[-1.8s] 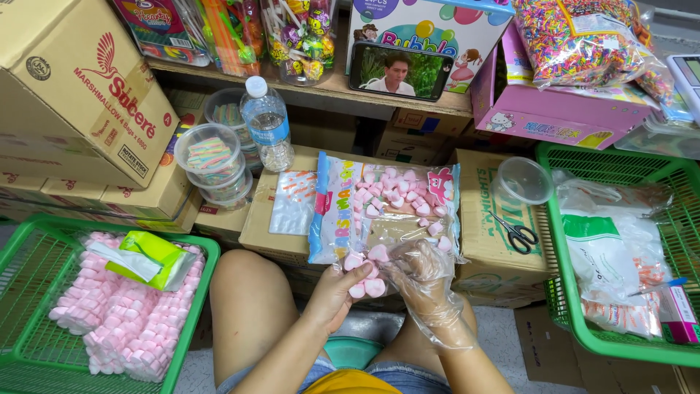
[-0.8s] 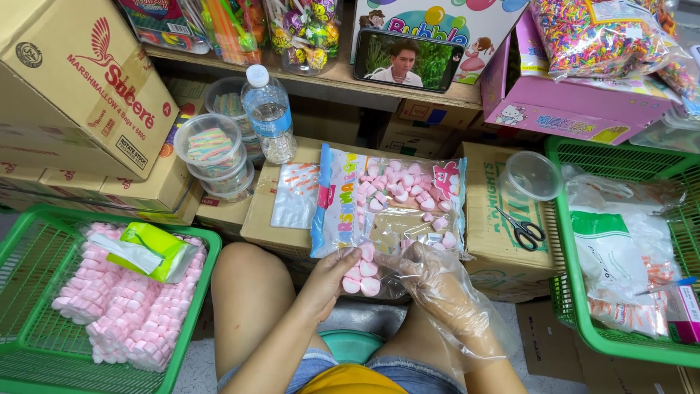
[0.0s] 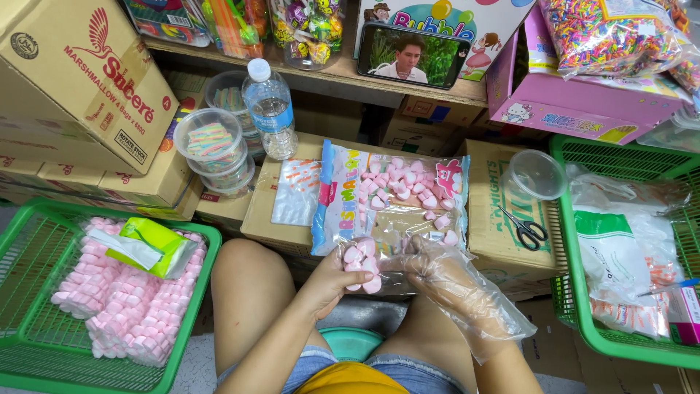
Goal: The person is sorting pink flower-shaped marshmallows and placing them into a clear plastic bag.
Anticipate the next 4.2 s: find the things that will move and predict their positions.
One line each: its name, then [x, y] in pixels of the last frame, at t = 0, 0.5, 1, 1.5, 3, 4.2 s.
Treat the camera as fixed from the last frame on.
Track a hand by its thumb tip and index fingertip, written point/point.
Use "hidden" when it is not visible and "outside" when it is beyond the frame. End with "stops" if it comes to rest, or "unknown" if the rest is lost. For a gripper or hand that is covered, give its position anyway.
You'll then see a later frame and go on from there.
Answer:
small clear plastic bag of pink marshmallows: [364, 266] [361, 265] [354, 249] [347, 246] [329, 234] [353, 223]
left hand: [374, 276]/[366, 244] [366, 257]/[366, 250] [360, 259]/[350, 235] [349, 242]/[350, 230] [320, 232]/[334, 218] [348, 212]/[358, 207]
right hand: [404, 273]/[384, 271] [404, 262]/[382, 261] [430, 209]/[420, 198] [378, 244]/[375, 236] [386, 205]/[391, 174] [411, 172]/[414, 154]

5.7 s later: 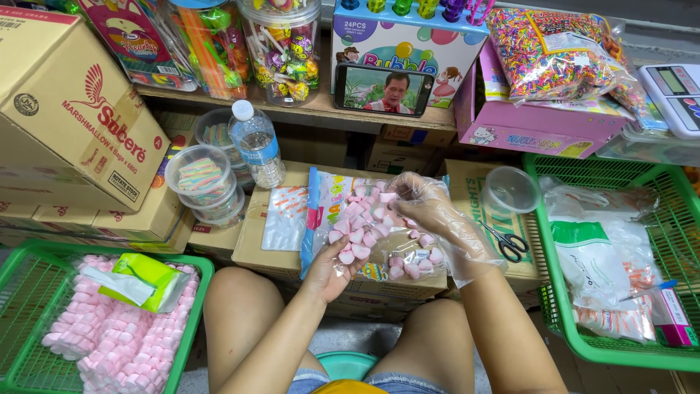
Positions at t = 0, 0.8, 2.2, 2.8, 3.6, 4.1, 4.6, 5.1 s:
small clear plastic bag of pink marshmallows: [353, 241] [359, 246] [360, 255] [361, 255] [361, 257] [360, 262] [358, 259] [356, 257]
handful of pink marshmallows: [388, 199] [379, 230] hidden hidden hidden hidden hidden hidden
left hand: [348, 236]/[350, 232] [357, 248]/[360, 238] [351, 234]/[361, 233] [360, 240]/[359, 230] [351, 240]/[354, 233] [340, 253]/[361, 248] [334, 250]/[364, 244] [341, 249]/[363, 246]
right hand: [392, 207]/[391, 192] [378, 225]/[372, 219] [379, 249]/[380, 233] [378, 235]/[377, 231] [370, 234]/[372, 226] [387, 235]/[383, 238] [390, 239]/[385, 235] [396, 244]/[383, 246]

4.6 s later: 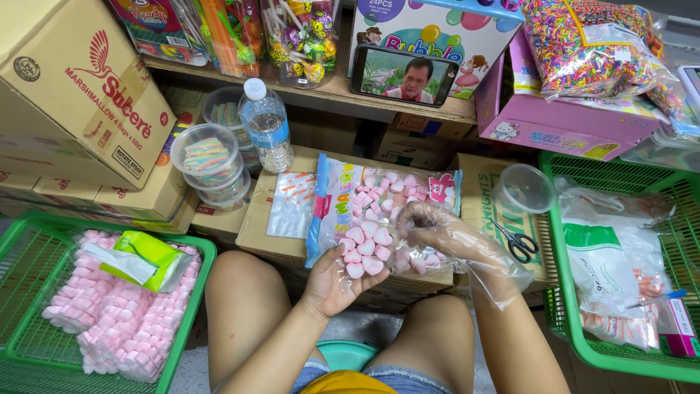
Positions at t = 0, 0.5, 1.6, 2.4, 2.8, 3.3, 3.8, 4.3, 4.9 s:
left hand: [342, 240]/[373, 235] [350, 239]/[372, 237] [375, 253]/[366, 236] [372, 257]/[369, 241] [373, 256]/[371, 241] [380, 255]/[375, 247] [373, 254]/[372, 242] [376, 255]/[374, 246] [311, 224]/[358, 214]
right hand: [402, 232]/[396, 228] [408, 237]/[394, 239] [384, 255]/[384, 255] [398, 254]/[396, 256] [391, 261]/[389, 255] [397, 267]/[396, 257] [407, 244]/[401, 242] [386, 252]/[390, 248] [391, 283]/[372, 259]

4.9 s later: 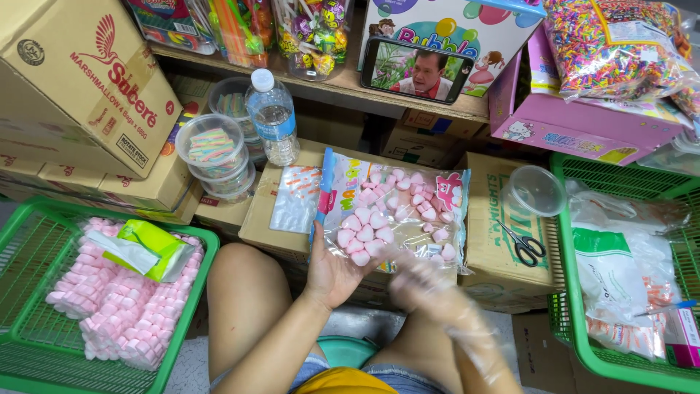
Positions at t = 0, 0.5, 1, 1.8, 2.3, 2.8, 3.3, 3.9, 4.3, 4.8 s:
small clear plastic bag of pink marshmallows: [364, 236] [364, 244] [359, 249] [330, 240] [335, 241] [341, 234] [348, 233] [349, 233] [348, 233] [354, 232]
left hand: [316, 220]/[364, 211] [321, 227]/[365, 215] [317, 227]/[364, 225] [286, 221]/[330, 217] [294, 220]/[340, 217] [301, 212]/[345, 211] [310, 209]/[351, 210] stops
right hand: [395, 282]/[377, 257] [373, 289]/[364, 242] [408, 271]/[394, 241] [381, 218]/[377, 202] [394, 231]/[390, 214] [409, 227]/[390, 220] [403, 213]/[393, 190] [407, 225]/[395, 207] [407, 222]/[401, 207] [389, 214]/[386, 205]

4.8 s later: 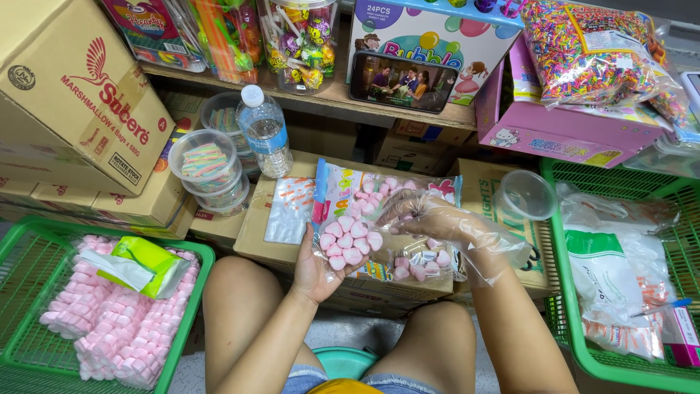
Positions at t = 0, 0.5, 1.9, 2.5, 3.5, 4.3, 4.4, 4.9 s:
small clear plastic bag of pink marshmallows: [348, 242] [349, 243] [354, 237] [377, 244] [390, 266] [389, 272] [389, 272] [389, 254]
handful of pink marshmallows: [400, 217] [397, 207] [377, 217] hidden hidden hidden hidden hidden
left hand: [307, 220]/[350, 221] [309, 220]/[350, 221] [310, 220]/[356, 216] [383, 248]/[383, 221] [403, 265]/[403, 254] [402, 258]/[402, 259] [403, 258]/[401, 260] [400, 242]/[407, 239]
right hand: [381, 223]/[378, 215] [384, 217]/[386, 206] [382, 204]/[381, 211] [391, 218]/[402, 214] [405, 241]/[406, 234] [395, 255]/[402, 243] [397, 255]/[406, 243] [424, 234]/[418, 225]

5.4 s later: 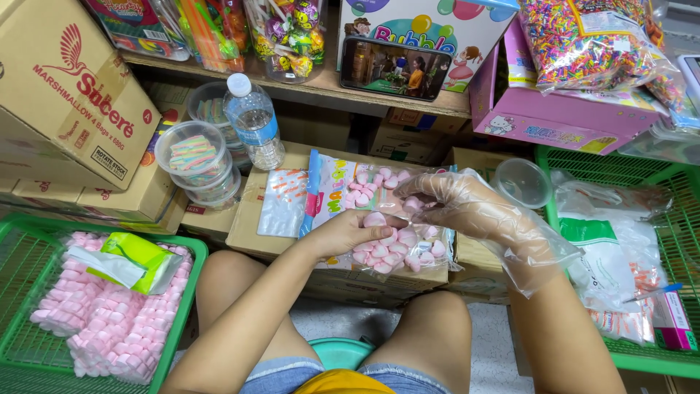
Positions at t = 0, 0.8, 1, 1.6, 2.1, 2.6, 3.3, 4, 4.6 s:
small clear plastic bag of pink marshmallows: [383, 241] [389, 233] [388, 233] [390, 235] [391, 236] [381, 231] [395, 242] [397, 292] [394, 299]
left hand: [389, 234]/[397, 226] [396, 229]/[399, 217] [400, 229]/[403, 215] [403, 230]/[396, 233] [398, 231]/[394, 233] [384, 219]/[389, 208] [403, 249]/[404, 209] [416, 295]/[412, 278] [411, 301]/[411, 283]
right hand: [411, 217]/[398, 195] [413, 203]/[411, 186] [417, 205]/[414, 189] [415, 213]/[411, 200] [408, 215]/[399, 204] [412, 218]/[416, 213] [423, 213]/[422, 217] [414, 280]/[408, 263] [410, 286]/[414, 276]

